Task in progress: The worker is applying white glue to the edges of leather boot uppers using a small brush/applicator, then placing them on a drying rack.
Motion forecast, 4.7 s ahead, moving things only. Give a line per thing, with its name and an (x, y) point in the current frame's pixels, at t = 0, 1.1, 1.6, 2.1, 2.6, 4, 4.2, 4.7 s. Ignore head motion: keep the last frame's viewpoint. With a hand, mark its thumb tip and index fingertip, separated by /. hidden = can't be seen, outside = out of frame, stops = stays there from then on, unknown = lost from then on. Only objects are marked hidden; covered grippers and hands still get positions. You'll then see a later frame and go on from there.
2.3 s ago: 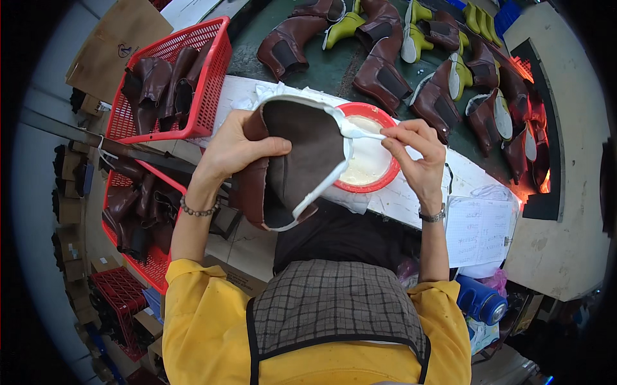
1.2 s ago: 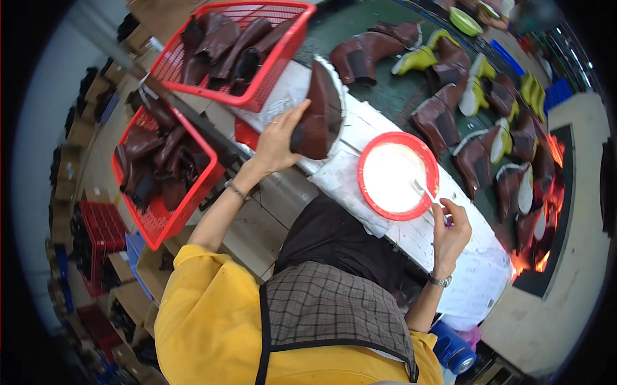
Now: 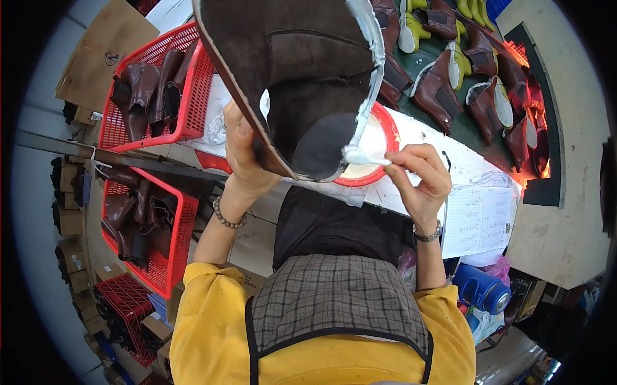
white glue brush: (374, 160) (379, 134) (356, 131) (348, 129) (398, 166) (411, 130) (411, 136) (416, 134)
brown leather boot upper: (294, 87) (275, 162) (311, 187) (318, 196) (274, 165) (258, 3) (259, 3) (265, 7)
left hand: (293, 145)/(251, 118) (208, 192)/(212, 139) (247, 203)/(270, 144) (255, 210)/(280, 153) (208, 180)/(235, 132) (246, 20)/outside (245, 19)/outside (256, 10)/outside
right hand: (387, 166)/(393, 153) (386, 139)/(387, 130) (376, 134)/(374, 123) (365, 132)/(362, 117) (401, 167)/(403, 157) (407, 147)/(406, 142) (407, 153)/(406, 147) (410, 151)/(411, 144)

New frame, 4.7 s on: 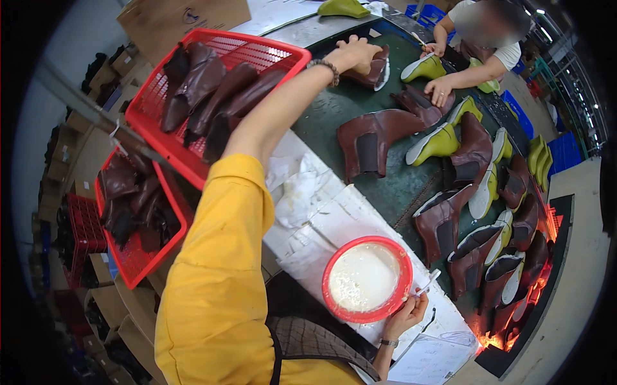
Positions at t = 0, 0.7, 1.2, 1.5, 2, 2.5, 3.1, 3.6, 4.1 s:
white glue brush: (427, 284) (428, 275) (424, 278) (387, 294) (386, 301) (374, 302) (390, 290) (391, 294) (409, 278)
brown leather boot upper: (371, 67) (371, 84) stops
brown leather boot upper: (222, 96) (204, 75) (264, 216) (288, 233) (276, 292) (311, 300) (310, 229) (302, 225) (339, 287)
left hand: (362, 68)/(377, 48) (199, 78)/(197, 70) (243, 173)/(265, 150) (307, 223)/(304, 181) (301, 281)/(311, 261) (327, 281)/(332, 267) (307, 253)/(313, 193) (271, 251)/(288, 204) (291, 314)/(299, 279)
right hand: (414, 296)/(418, 289) (417, 288)/(418, 281) (419, 295)/(421, 287) (395, 302)/(399, 297) (394, 313)/(400, 306) (378, 311)/(385, 307) (395, 300)/(398, 298) (398, 306)/(402, 302) (407, 295)/(415, 289)

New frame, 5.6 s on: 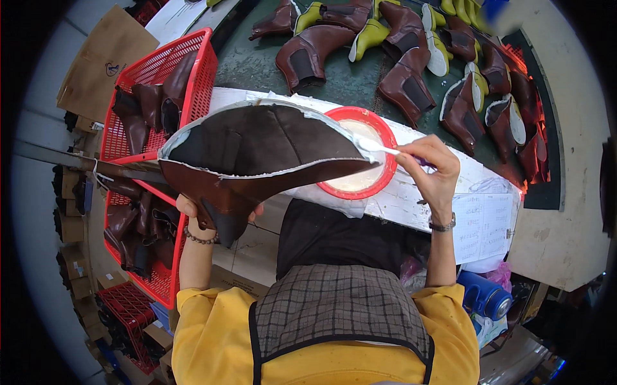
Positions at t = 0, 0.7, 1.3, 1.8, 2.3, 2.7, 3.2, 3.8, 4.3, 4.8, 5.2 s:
white glue brush: (384, 149) (322, 137) (386, 147) (373, 155) (425, 133) (427, 143) (426, 140) (429, 133) (428, 129) (381, 150) (365, 167)
brown leather boot upper: (255, 159) (324, 213) (245, 168) (232, 166) (242, 22) (273, 5) (253, 43) (254, 49) stops
brown leather boot upper: (177, 85) (177, 85) (177, 85) (177, 85) (177, 85) (177, 85) (177, 85) (177, 85) (174, 90) (141, 103) (247, 135)
brown leather boot upper: (308, 56) (308, 56) (308, 56) (308, 56) (308, 56) (308, 56) (308, 56) (331, 58) (330, 63) stops
left hand: (221, 222)/(252, 174) (247, 214)/(314, 206) (189, 208)/(232, 161) (192, 205)/(240, 157) (229, 48)/(244, 39) (262, 19)/(270, 17) (246, 59)/(228, 54) (338, 71)/(293, 64) (195, 105)/(169, 98) (117, 106)/(110, 90) (219, 133)/(218, 116)
right hand: (396, 155)/(399, 146) (353, 138)/(351, 125) (393, 155)/(395, 143) (385, 158)/(385, 149) (422, 145)/(413, 153) (418, 151)/(414, 159) (417, 149)/(414, 156) (419, 143)/(416, 150) (421, 139)/(414, 145) (396, 157)/(395, 150) (381, 172)/(384, 167)

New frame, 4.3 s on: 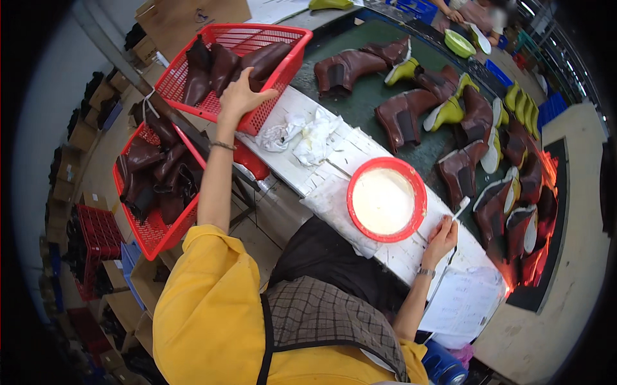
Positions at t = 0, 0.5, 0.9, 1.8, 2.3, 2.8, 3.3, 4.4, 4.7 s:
white glue brush: (459, 211) (418, 213) (399, 223) (416, 208) (391, 203) (407, 212) (410, 203) (404, 200) (420, 175)
brown leather boot upper: (258, 67) (226, 62) (309, 146) (307, 197) (339, 184) (328, 146) (322, 139) (370, 148) (346, 181)
left hand: (273, 92)/(250, 72) (204, 51)/(205, 32) (286, 131)/(291, 115) (324, 180)/(331, 168) (345, 168)/(352, 154) (330, 167)/(326, 111) (300, 174)/(307, 122) (329, 184)/(329, 131) (297, 219)/(298, 149)
right hand: (450, 217)/(442, 219) (427, 225)/(429, 219) (411, 232)/(414, 229) (425, 217)/(427, 211) (398, 214)/(404, 207) (415, 217)/(420, 214) (416, 217)/(419, 213) (412, 213)/(416, 206) (426, 190)/(429, 186)

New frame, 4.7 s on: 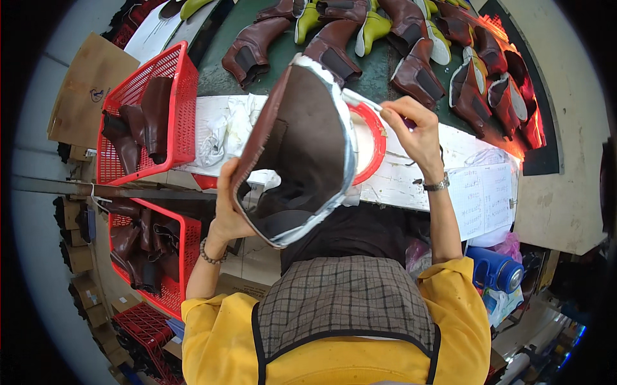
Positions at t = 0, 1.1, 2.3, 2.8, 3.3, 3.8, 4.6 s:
white glue brush: (368, 103) (360, 126) (411, 130) (454, 139) (457, 135) (459, 139) (461, 131)
brown leather boot upper: (297, 154) (283, 171) hidden (242, 68) outside (245, 19) (257, 28)
left hand: (276, 216)/(231, 155) (222, 212)/(238, 151) (295, 76)/(306, 50) (196, 129)/(237, 97) (238, 30)/(244, 29) (232, 33)/(235, 36) (292, 73)/(271, 50)
right hand: (384, 115)/(385, 109) (381, 128)/(380, 118) (419, 140)/(419, 139) (456, 150)/(447, 152) (455, 150)/(450, 147) (456, 152)/(452, 148) (459, 142)/(453, 137)

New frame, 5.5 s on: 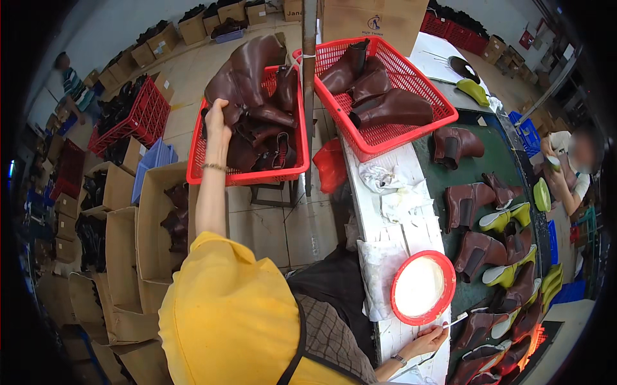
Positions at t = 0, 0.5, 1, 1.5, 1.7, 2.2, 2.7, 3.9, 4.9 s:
white glue brush: (453, 321) (458, 319) (431, 310) (448, 292) (445, 298) (445, 286) (426, 306) (456, 301) (449, 308)
brown leather boot upper: (241, 79) (413, 207) (402, 217) (394, 260) (413, 250) (383, 263) (411, 215) (439, 254) (458, 239)
left hand: (225, 101)/(227, 97) (368, 205)/(395, 194) (413, 225)/(428, 199) (410, 260)/(418, 254) (431, 243)/(438, 237) (404, 258)/(416, 250) (415, 229)/(432, 194) (390, 269)/(438, 237) (402, 269)/(440, 217)
right hand: (444, 326)/(444, 322) (448, 331)/(451, 325) (430, 322)/(433, 321) (446, 308)/(455, 303) (441, 310)/(449, 307) (449, 299)/(454, 295) (430, 316)/(431, 315) (452, 313)/(457, 311) (446, 318)/(456, 315)

